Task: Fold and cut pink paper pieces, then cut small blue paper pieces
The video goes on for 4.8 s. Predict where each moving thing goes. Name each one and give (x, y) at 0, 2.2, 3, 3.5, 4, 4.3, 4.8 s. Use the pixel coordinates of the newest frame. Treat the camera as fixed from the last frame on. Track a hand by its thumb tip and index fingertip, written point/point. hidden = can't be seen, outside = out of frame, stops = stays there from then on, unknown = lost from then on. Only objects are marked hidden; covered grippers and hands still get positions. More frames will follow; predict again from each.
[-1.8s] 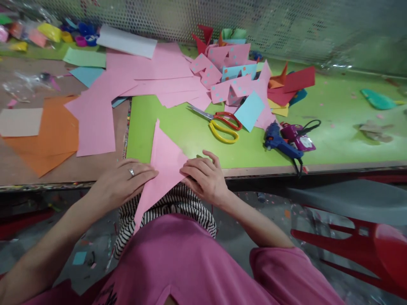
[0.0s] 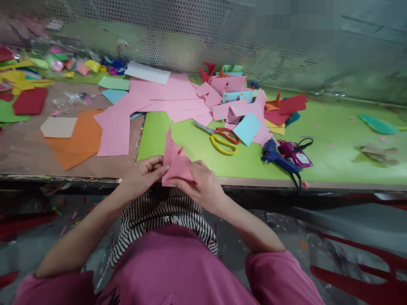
folded pink paper triangle: (176, 166) (167, 194) (159, 215) (183, 204) (178, 204) stops
left hand: (176, 168)/(169, 170) (152, 188)/(151, 186) (141, 201)/(139, 204) (173, 208)/(164, 198) (183, 210)/(172, 205) (185, 214)/(172, 206) (179, 213)/(167, 209)
right hand: (169, 178)/(174, 177) (190, 218)/(196, 197) (208, 248)/(218, 205) (195, 219)/(193, 206) (209, 211)/(202, 202) (224, 209)/(217, 203) (233, 206)/(218, 202)

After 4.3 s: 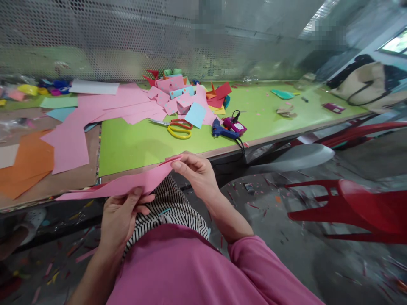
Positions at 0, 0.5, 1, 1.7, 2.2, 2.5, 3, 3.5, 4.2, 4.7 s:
folded pink paper triangle: (140, 182) (140, 182) (151, 179) (168, 188) (163, 185) (164, 184) (145, 169) (139, 170) (142, 179) (137, 191)
left hand: (149, 186)/(141, 189) (146, 190)/(137, 193) (120, 176)/(121, 187) (138, 215)/(141, 196) (170, 191)/(165, 200) (169, 194)/(171, 207) (158, 176)/(169, 182) (153, 177)/(164, 178) (162, 185)/(170, 184) (155, 190)/(161, 191)
right hand: (168, 164)/(170, 167) (177, 161)/(173, 167) (182, 156)/(183, 164) (182, 149)/(181, 155) (161, 156)/(164, 160) (157, 154)/(162, 158) (154, 169)/(161, 169) (161, 171)/(158, 168) (165, 169)/(162, 168) (153, 187)/(158, 183)

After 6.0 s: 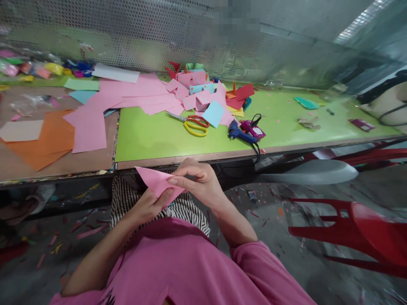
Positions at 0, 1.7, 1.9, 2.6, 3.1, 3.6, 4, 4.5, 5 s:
folded pink paper triangle: (159, 182) (159, 172) (167, 174) (169, 160) (166, 140) (153, 130) (161, 137) (159, 142) (162, 141)
left hand: (174, 188)/(179, 193) (151, 174)/(142, 150) (164, 176)/(166, 174) (164, 148)/(152, 156) (155, 126)/(156, 129) (152, 125)/(155, 122) (140, 134)/(135, 128) (156, 147)/(158, 134) (155, 138)/(153, 134)
right hand: (167, 182)/(166, 181) (174, 168)/(174, 173) (169, 174)/(172, 178) (169, 145)/(177, 147) (171, 123)/(161, 114) (168, 139)/(162, 120) (177, 139)/(169, 128) (188, 120)/(183, 118) (200, 130)/(195, 123)

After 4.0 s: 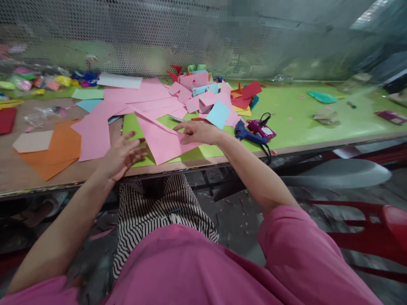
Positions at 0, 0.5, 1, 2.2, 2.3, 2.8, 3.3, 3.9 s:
scissors with red and yellow handles: (193, 121) (193, 121) (191, 124) (194, 183) (193, 182) (186, 176) stops
left hand: (142, 141)/(138, 135) (159, 153)/(161, 139) (158, 143)/(156, 140) (164, 143)/(165, 140) (164, 143)/(165, 140) (167, 145)/(167, 138) stops
right hand: (180, 144)/(172, 133) (191, 124)/(186, 122) (204, 134)/(199, 126) (207, 194)/(197, 200) (203, 192)/(195, 199) (197, 185)/(191, 194) (195, 184)/(189, 191) (194, 183)/(192, 191)

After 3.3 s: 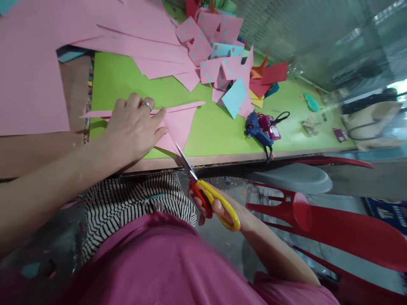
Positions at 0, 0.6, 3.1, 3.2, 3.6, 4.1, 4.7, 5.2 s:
folded pink paper triangle: (170, 127) (170, 128) (157, 145) (158, 146) (160, 150) (162, 153) (164, 160) (167, 168)
scissors with red and yellow handles: (199, 186) (199, 187) (207, 204) (208, 203) (206, 203) (205, 203) (202, 202) (199, 201)
left hand: (169, 123)/(164, 111) (167, 125)/(165, 109) (143, 125)/(140, 128) unknown
right hand: (213, 203)/(192, 195) (212, 203)/(196, 196) (201, 227)/(209, 211) (202, 220)/(211, 213) (201, 226)/(207, 210) (202, 214)/(207, 212) (198, 215)/(204, 212) (196, 218)/(203, 212)

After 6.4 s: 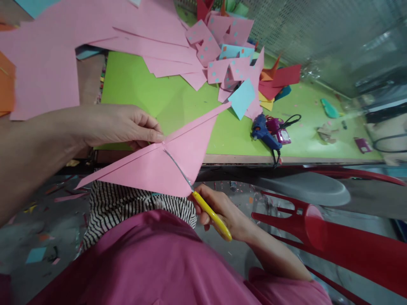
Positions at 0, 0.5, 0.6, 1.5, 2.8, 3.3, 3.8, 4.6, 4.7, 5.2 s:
folded pink paper triangle: (168, 162) (170, 159) (171, 157) (171, 159) (171, 160) (171, 160) (147, 119) (156, 113) (157, 111) (155, 121)
scissors with red and yellow handles: (196, 195) (198, 193) (198, 193) (197, 193) (197, 193) (196, 192) (217, 140) (225, 126) stops
left hand: (168, 140)/(160, 147) (170, 136)/(161, 143) (172, 138)/(160, 142) (173, 136)/(160, 147) (173, 139)/(162, 149) (171, 139)/(159, 147) (147, 100)/(130, 105) (157, 91)/(147, 99) (157, 91)/(148, 99) (158, 99)/(156, 105)
right hand: (187, 210)/(197, 208) (191, 211)/(196, 206) (193, 210)/(196, 206) (190, 205)/(192, 202) (195, 206)/(194, 204) (188, 207)/(195, 202) (216, 152)/(220, 136) (185, 129)/(169, 120) (183, 128)/(170, 124) (168, 121)/(173, 111)

